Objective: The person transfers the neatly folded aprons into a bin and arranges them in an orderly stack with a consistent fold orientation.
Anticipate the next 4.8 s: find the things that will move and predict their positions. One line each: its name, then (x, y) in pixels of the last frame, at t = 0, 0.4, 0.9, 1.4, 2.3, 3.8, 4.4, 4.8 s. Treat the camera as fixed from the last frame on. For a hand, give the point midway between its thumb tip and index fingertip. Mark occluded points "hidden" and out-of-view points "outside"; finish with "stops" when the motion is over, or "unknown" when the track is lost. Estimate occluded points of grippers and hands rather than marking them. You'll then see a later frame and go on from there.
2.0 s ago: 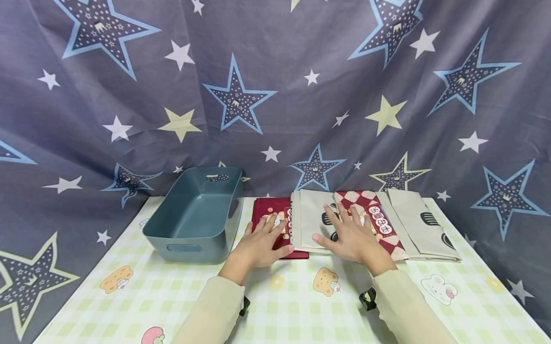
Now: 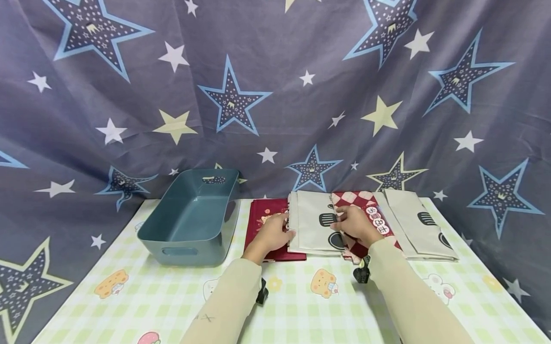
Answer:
folded cream apron with utensil print: (313, 223) (314, 222) (313, 222) (312, 217) (309, 202) (270, 191) (247, 192) (231, 193)
left hand: (285, 222) (285, 224) (285, 223) (286, 218) (281, 204) (240, 194) (219, 194) (204, 195)
right hand: (326, 217) (326, 219) (323, 219) (322, 213) (320, 197) (283, 185) (262, 184) (248, 184)

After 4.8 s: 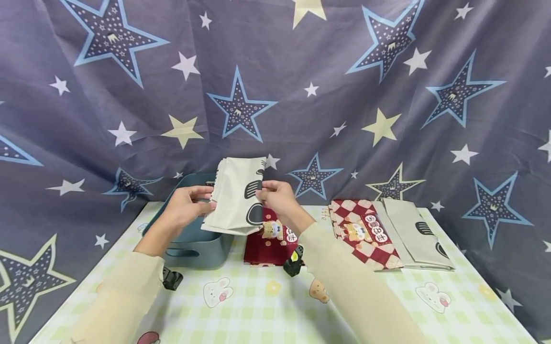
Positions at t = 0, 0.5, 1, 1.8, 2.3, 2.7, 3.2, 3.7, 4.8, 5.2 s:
folded cream apron with utensil print: (237, 195) (219, 194) (208, 199) (204, 219) stops
left hand: (209, 197) (194, 194) (183, 198) (177, 204) (180, 206) (183, 205) (195, 203) (216, 202) (264, 216) (264, 224)
right hand: (252, 188) (238, 188) (227, 194) (226, 198) (229, 200) (233, 198) (247, 199) (262, 200) (290, 209) (292, 215)

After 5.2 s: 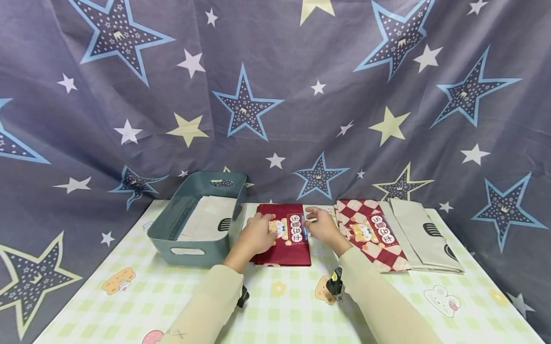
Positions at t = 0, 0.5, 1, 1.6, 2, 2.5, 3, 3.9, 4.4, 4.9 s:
folded dark red apron with cartoon dog: (282, 233) (281, 232) (280, 232) (285, 232) (292, 233) (293, 232) (293, 232) (296, 233) (299, 232) (301, 223)
left hand: (269, 223) (267, 235) (266, 239) (273, 240) (279, 240) (272, 236) (265, 232) (271, 232) (274, 227) (275, 216)
right hand: (297, 215) (292, 227) (287, 235) (294, 236) (301, 234) (303, 230) (309, 227) (310, 228) (311, 223) (313, 213)

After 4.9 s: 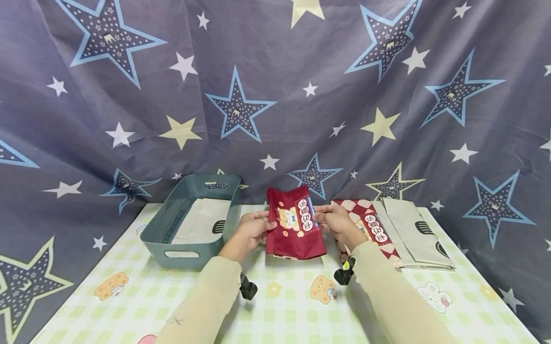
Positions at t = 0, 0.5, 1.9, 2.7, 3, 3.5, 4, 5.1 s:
folded dark red apron with cartoon dog: (294, 223) (294, 215) (267, 200) (232, 199) (221, 198) (207, 198) (200, 201) (199, 205)
left hand: (269, 218) (268, 210) (241, 194) (207, 191) (197, 191) (184, 191) (178, 193) (177, 198)
right hand: (307, 213) (305, 204) (286, 193) (255, 193) (246, 195) (235, 196) (227, 198) (220, 202)

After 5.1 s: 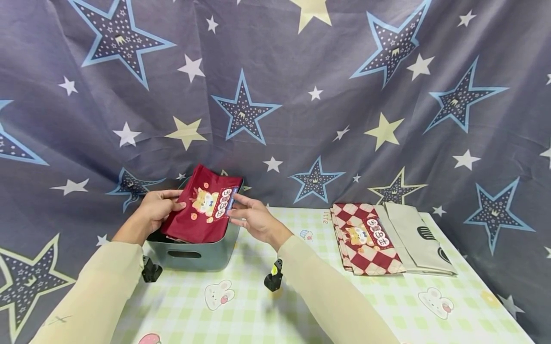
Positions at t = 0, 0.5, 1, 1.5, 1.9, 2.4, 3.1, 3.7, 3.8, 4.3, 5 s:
folded dark red apron with cartoon dog: (205, 204) (204, 224) stops
left hand: (181, 198) (183, 203) (189, 204) (205, 206) (217, 207) (232, 203) (264, 210) (283, 217) (288, 219) (308, 228) (327, 237)
right hand: (225, 203) (226, 202) (232, 202) (248, 200) (266, 203) (289, 209) (312, 209) (342, 212) (347, 212) (373, 216) (379, 227)

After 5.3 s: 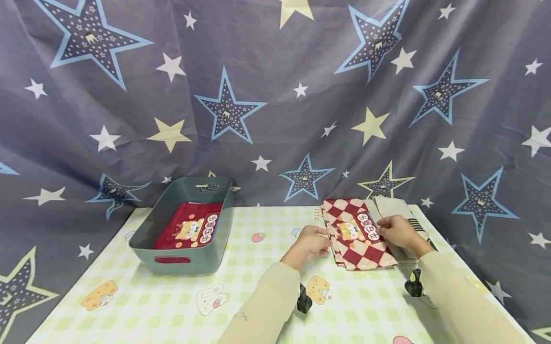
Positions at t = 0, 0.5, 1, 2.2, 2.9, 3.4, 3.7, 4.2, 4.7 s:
folded red and cream checkered apron: (356, 233) (353, 233) (353, 233) (352, 227) (346, 220) (340, 217) (335, 217) (325, 217) (313, 215)
left hand: (323, 238) (323, 241) (324, 242) (324, 236) (316, 228) (310, 225) (305, 224) (294, 223) (282, 222)
right hand: (370, 227) (367, 229) (364, 232) (359, 220) (356, 214) (351, 214) (347, 213) (338, 214) (328, 214)

